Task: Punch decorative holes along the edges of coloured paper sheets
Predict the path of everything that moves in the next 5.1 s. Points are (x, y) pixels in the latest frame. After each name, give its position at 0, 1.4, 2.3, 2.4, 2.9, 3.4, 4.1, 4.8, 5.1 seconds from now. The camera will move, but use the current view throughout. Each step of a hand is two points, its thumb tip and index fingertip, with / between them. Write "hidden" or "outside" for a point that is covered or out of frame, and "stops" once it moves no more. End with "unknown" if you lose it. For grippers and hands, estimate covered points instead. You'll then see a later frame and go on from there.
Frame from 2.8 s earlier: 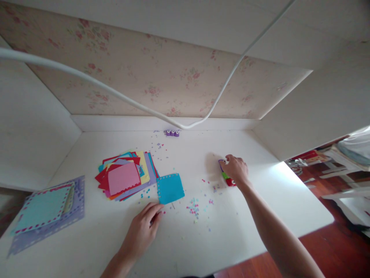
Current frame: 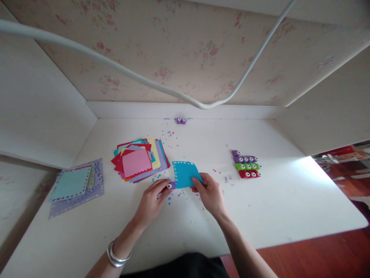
purple craft punch: (171, 186) (171, 186) (173, 186) (173, 186) (174, 187) (175, 185) (175, 185) (171, 188) (162, 185)
left hand: (170, 189)/(172, 182) (171, 189)/(173, 182) (173, 191)/(175, 183) (173, 191)/(175, 183) (174, 189)/(176, 184) (175, 185)/(177, 185) (175, 183)/(174, 189) (170, 184)/(172, 187) (163, 189)/(163, 180)

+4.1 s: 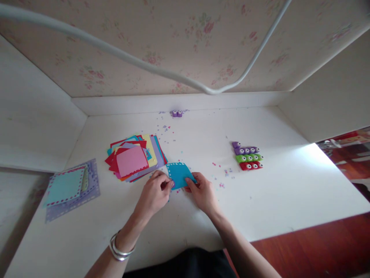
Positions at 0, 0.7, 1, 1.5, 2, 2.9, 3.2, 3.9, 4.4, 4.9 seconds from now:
purple craft punch: (171, 184) (168, 186) (159, 184) (179, 198) hidden hidden (243, 146) stops
purple craft punch: (180, 114) (180, 114) (180, 114) (180, 114) (180, 114) (180, 114) (180, 114) (167, 171) (167, 192) (163, 191)
left hand: (172, 181)/(171, 187) (167, 182)/(170, 185) (160, 187)/(160, 178) (177, 200)/(181, 190) (176, 199)/(180, 192) (166, 199)/(173, 194) (165, 197)/(173, 194) (157, 196)/(155, 185) (165, 198)/(168, 188) (164, 196)/(166, 186)
right hand: (188, 178)/(187, 178) (189, 178)/(189, 178) (190, 178)/(191, 175) (185, 201)/(176, 189) unknown

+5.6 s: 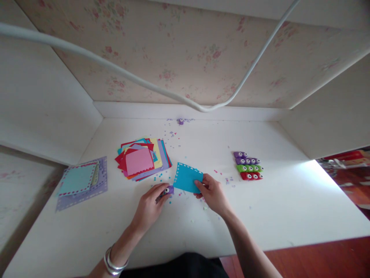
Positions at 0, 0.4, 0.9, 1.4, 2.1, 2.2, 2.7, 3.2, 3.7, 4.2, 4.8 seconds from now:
purple craft punch: (169, 190) (169, 190) (169, 191) (170, 190) (171, 190) (171, 190) (171, 190) (172, 190) (172, 191) (158, 188) (187, 198)
left hand: (169, 195)/(170, 186) (169, 195)/(170, 186) (170, 195)/(172, 186) (170, 195)/(172, 186) (170, 195)/(172, 186) (170, 195)/(172, 186) (172, 196)/(172, 183) (173, 188)/(175, 186) (173, 188)/(177, 188) (159, 192)/(160, 182) (182, 203)/(183, 187)
right hand: (196, 181)/(196, 183) (196, 183)/(196, 184) (196, 186)/(195, 186) (193, 185)/(194, 188) (192, 184)/(193, 186) (192, 184)/(193, 186) (192, 184)/(193, 186) (191, 185)/(193, 187) (192, 184)/(194, 187) (194, 182)/(193, 181) (189, 203)/(184, 195)

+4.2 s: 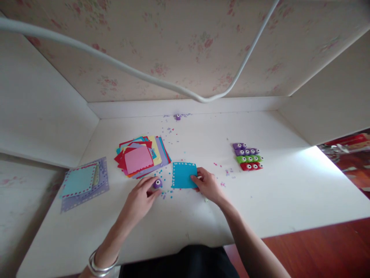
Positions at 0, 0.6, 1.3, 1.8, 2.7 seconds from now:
purple craft punch: (157, 184) (186, 191) (254, 145) (252, 145) (246, 145)
left hand: (160, 188)/(160, 178) (182, 196)/(182, 181) (172, 195)/(175, 189) (167, 193)/(174, 185) (167, 194)/(176, 185)
right hand: (193, 176)/(193, 175) (189, 196)/(183, 189) (251, 143)/(252, 142) (222, 133)/(220, 131) (177, 122)/(177, 113)

